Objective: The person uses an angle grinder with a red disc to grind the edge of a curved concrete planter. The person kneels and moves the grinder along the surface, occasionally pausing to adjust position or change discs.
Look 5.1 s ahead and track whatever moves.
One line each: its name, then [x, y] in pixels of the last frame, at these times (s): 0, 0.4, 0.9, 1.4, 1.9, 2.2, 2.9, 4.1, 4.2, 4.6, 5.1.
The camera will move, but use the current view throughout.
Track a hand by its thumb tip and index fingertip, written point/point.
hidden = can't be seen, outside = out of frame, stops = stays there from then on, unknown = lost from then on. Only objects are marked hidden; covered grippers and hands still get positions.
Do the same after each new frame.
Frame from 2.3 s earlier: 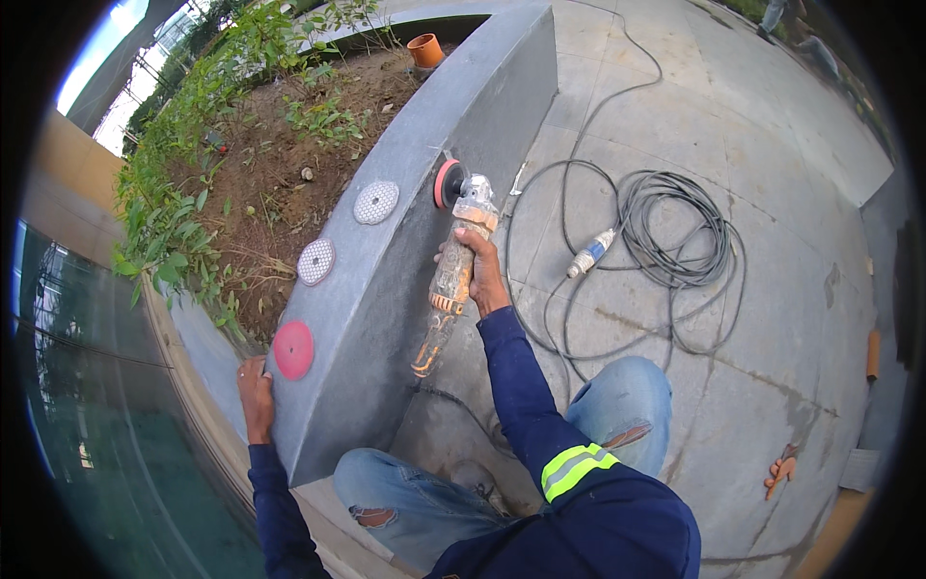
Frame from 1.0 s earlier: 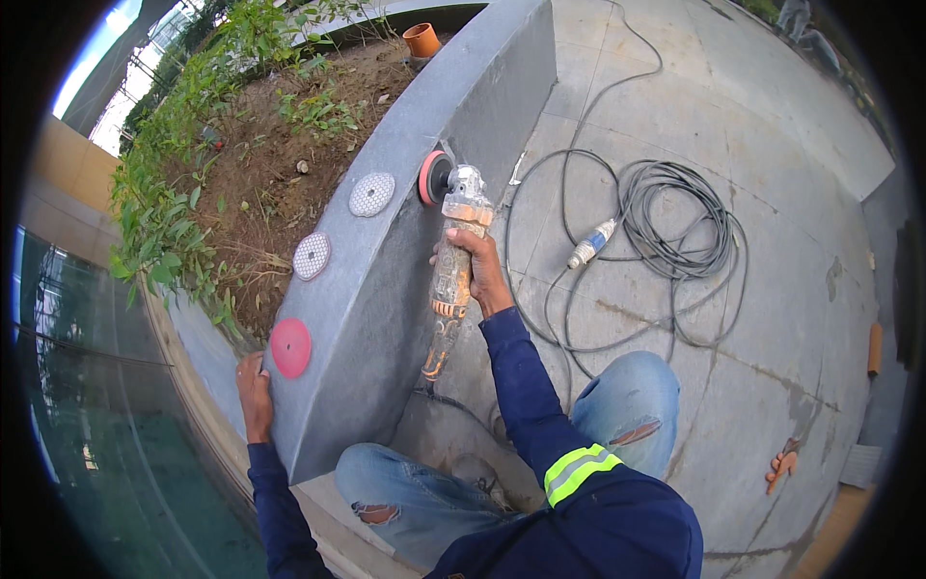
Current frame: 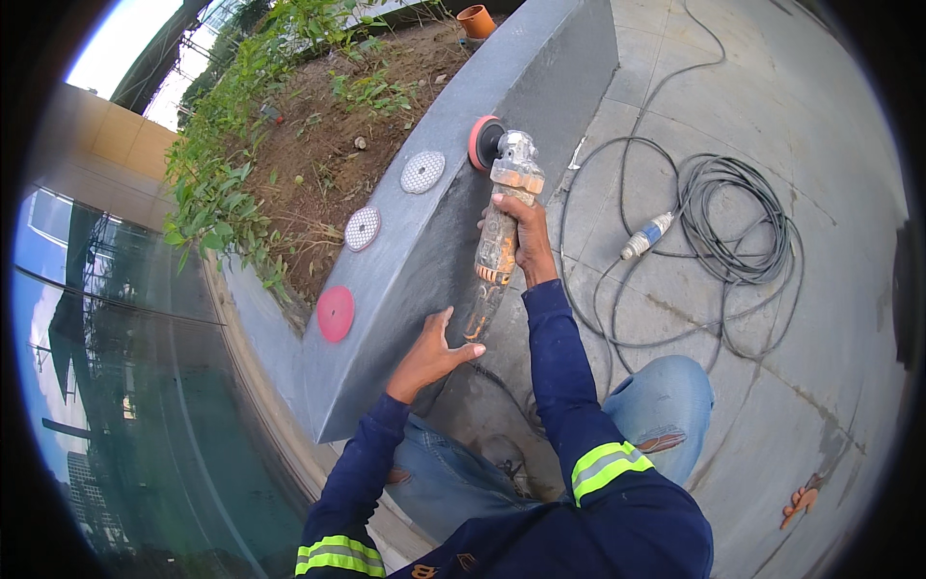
angle grinder with red disc: [502, 220] [482, 260] [493, 238] [504, 231] [510, 217] [504, 229] [518, 218] [509, 220] [513, 211] [504, 234] [506, 241]
left hand: [479, 347]/[450, 312] [487, 342]/[473, 334] [491, 325]/[478, 316] [499, 324]/[485, 315] [503, 313]/[490, 304] [509, 321]/[494, 314] [515, 312]/[501, 306] [509, 316]/[494, 309] [509, 312]/[494, 305] [505, 326]/[491, 319] [510, 330]/[496, 325]
right hand: [498, 200]/[494, 195] [474, 250]/[473, 241] [486, 226]/[486, 217] [497, 218]/[496, 210] [504, 202]/[503, 197] [500, 216]/[499, 210] [510, 203]/[506, 200] [505, 205]/[501, 202] [506, 198]/[503, 195] [496, 222]/[494, 216] [500, 229]/[496, 222]

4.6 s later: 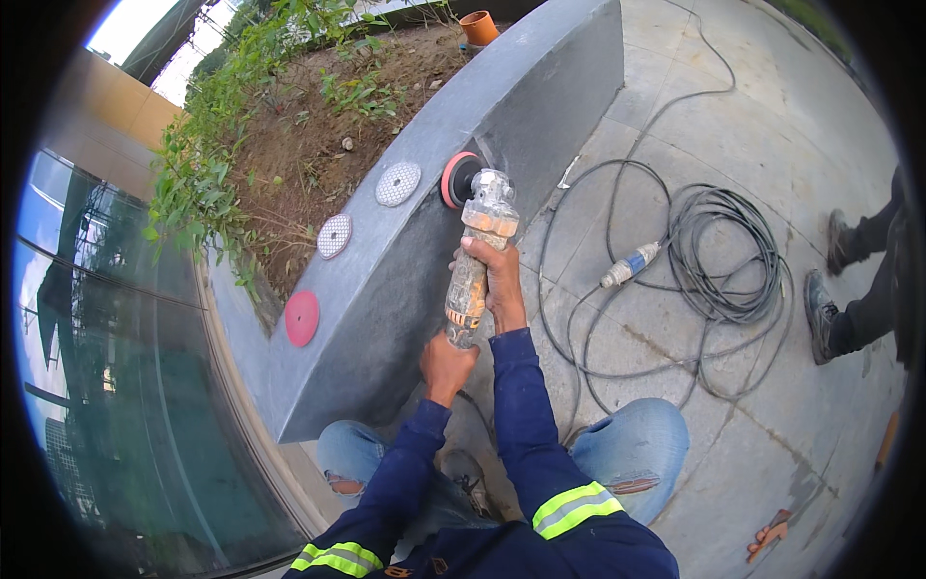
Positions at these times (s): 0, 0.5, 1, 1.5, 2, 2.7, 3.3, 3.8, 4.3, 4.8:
angle grinder with red disc: [479, 250] [480, 258] [482, 260] [484, 256] [473, 253] [467, 273] [492, 272] [498, 241] [475, 271] [481, 269]
left hand: [472, 344]/[459, 335] [476, 348]/[463, 341] [477, 350]/[465, 342] [478, 347]/[466, 339] [471, 346]/[459, 333] [467, 358]/[452, 351] [479, 361]/[466, 354] [489, 339]/[479, 332] [461, 366]/[450, 356] [467, 361]/[458, 354]
right hand: [469, 239]/[469, 231] [472, 247]/[471, 238] [474, 247]/[475, 237] [475, 245]/[475, 237] [463, 241]/[465, 231] [450, 266]/[453, 256] [462, 280]/[484, 265] [466, 251]/[487, 232] [445, 288]/[468, 269] [452, 283]/[473, 264]

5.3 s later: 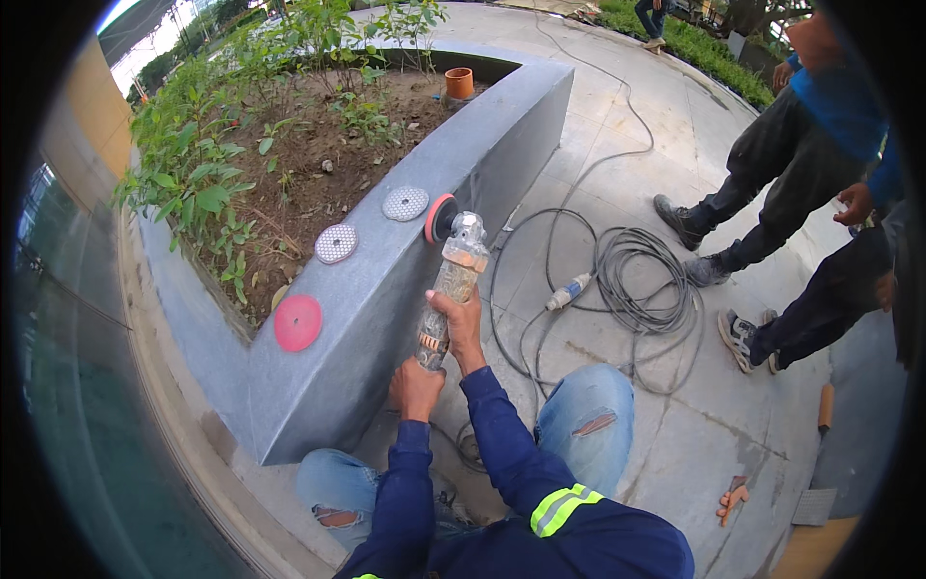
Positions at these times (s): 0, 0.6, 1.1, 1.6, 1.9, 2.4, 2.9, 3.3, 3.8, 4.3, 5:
angle grinder with red disc: [451, 285] [452, 284] [453, 287] [454, 290] [469, 262] [445, 287] [449, 302] [458, 279] [460, 271] [465, 266] [459, 290]
left hand: [438, 371]/[425, 365] [437, 370]/[425, 363] [442, 373]/[428, 366] [442, 373]/[427, 365] [452, 350]/[437, 342] [437, 374]/[422, 365] [436, 384]/[420, 375] [439, 364]/[423, 354] [444, 358]/[428, 350] [445, 356]/[430, 346] [444, 373]/[430, 365]
right hand: [432, 293]/[449, 277] [434, 292]/[448, 279] [436, 294]/[452, 279] [437, 295]/[451, 284] [462, 256]/[456, 254] [439, 281]/[433, 281] [445, 293]/[435, 294] [456, 268]/[447, 270] [457, 261]/[449, 264] [461, 259]/[454, 259] [455, 280]/[450, 281]

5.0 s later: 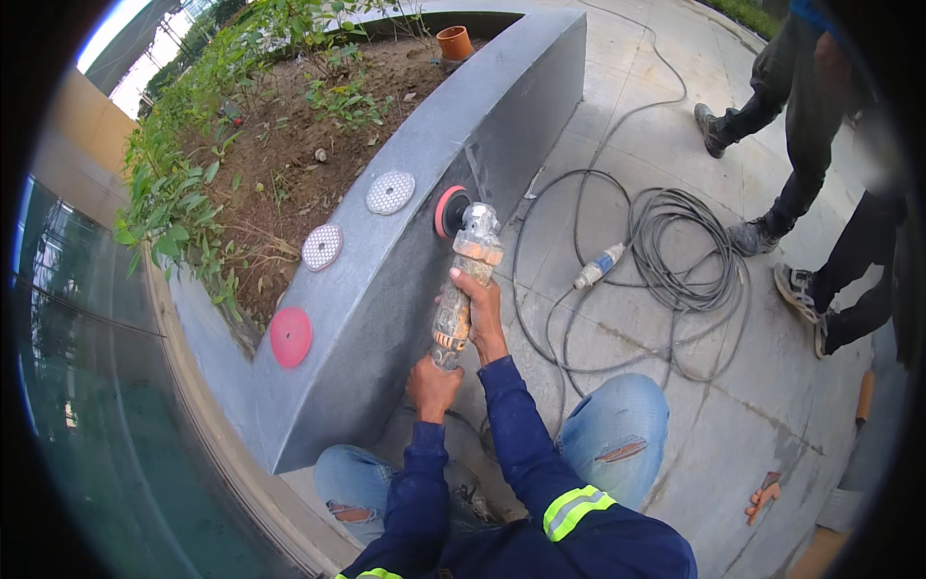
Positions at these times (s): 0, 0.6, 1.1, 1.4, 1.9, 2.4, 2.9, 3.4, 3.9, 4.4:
angle grinder with red disc: [467, 279] [440, 292] [406, 353] [425, 316] [422, 316] [432, 319] [446, 316] [451, 313] [508, 347] [428, 400]
left hand: [458, 369]/[444, 360] [434, 377]/[419, 367] [417, 416]/[403, 408] [423, 393]/[407, 386] [425, 394]/[410, 385] [437, 396]/[423, 386] [446, 391]/[430, 382] [454, 389]/[439, 382] [522, 450]/[506, 441] [459, 572]/[433, 556]
right hand: [457, 272]/[455, 271] [427, 292]/[425, 287] [390, 365]/[395, 344] [414, 320]/[414, 312] [407, 323]/[410, 311] [416, 328]/[418, 316] [430, 318]/[430, 309] [434, 311]/[435, 302] [471, 344]/[488, 331] [399, 429]/[449, 396]

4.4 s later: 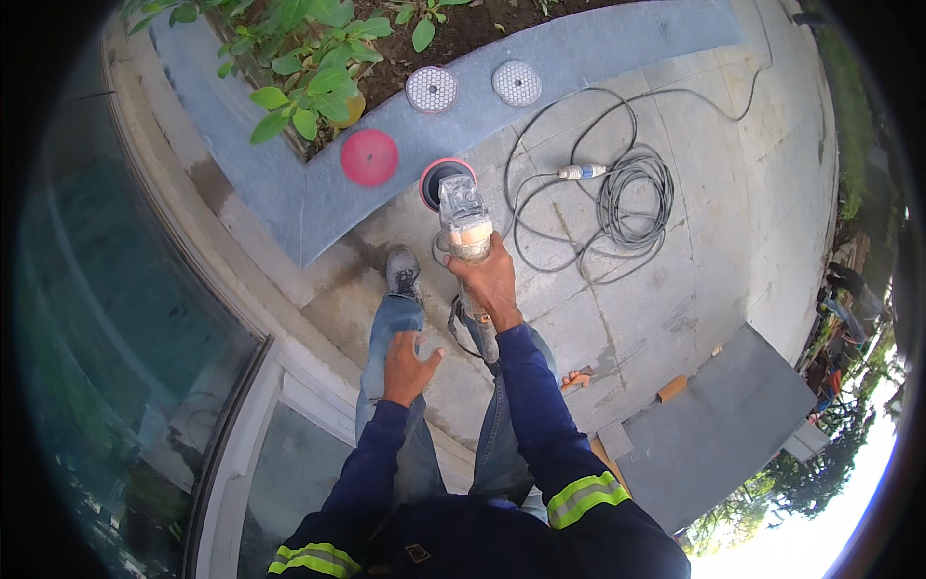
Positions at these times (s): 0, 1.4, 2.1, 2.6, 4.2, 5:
angle grinder with red disc: [469, 243] [597, 222] [559, 171] [573, 151] [562, 152] [529, 168]
white honeycomb polishing pad: [517, 83] [513, 83] [400, 117] [397, 119] [393, 122] [382, 121]
white honeycomb polishing pad with dark lines: [431, 90] [431, 90] [373, 128] [369, 126] [361, 131] [348, 137]
left hand: [440, 354]/[421, 340] [496, 112]/[517, 89] [410, 161]/[402, 119] [406, 165]/[397, 121] [386, 166]/[393, 122] [371, 168]/[384, 121]
right hand: [449, 260]/[478, 242] [577, 222]/[590, 213] [549, 187]/[565, 173] [563, 161]/[576, 153] [554, 171]/[570, 157] [528, 189]/[544, 167]

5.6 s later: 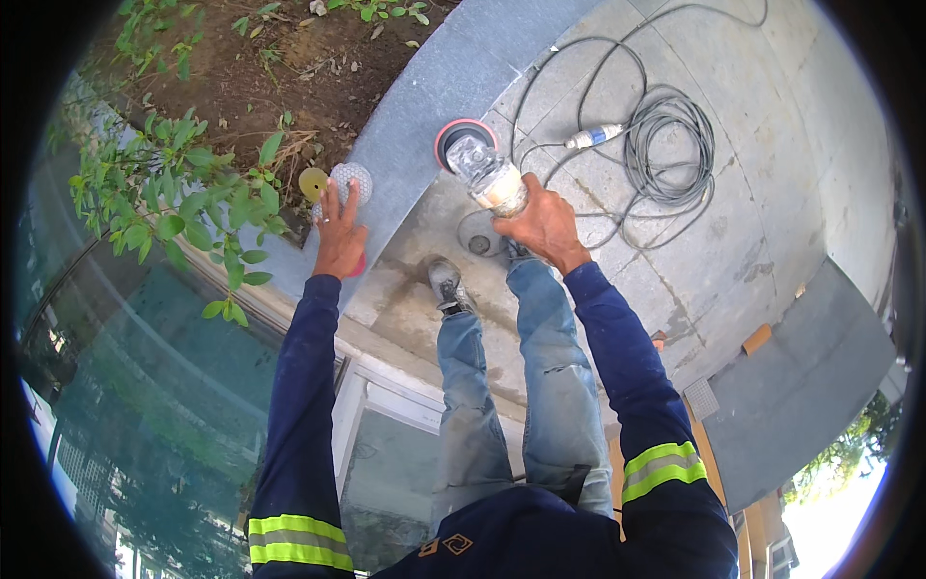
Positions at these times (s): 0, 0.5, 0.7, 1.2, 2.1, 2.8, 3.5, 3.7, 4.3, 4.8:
angle grinder with red disc: [502, 191] [526, 181] [475, 223] [534, 174] [546, 177] [451, 249] [453, 255] [457, 253] [477, 218] [501, 175]
right hand: [498, 223]/[521, 187] [514, 207]/[539, 174] [473, 250]/[495, 210] [518, 201]/[541, 165] [527, 202]/[550, 171] [450, 277]/[470, 241] [443, 289]/[464, 257] [446, 284]/[469, 254] [463, 252]/[490, 221] [493, 209]/[520, 179]

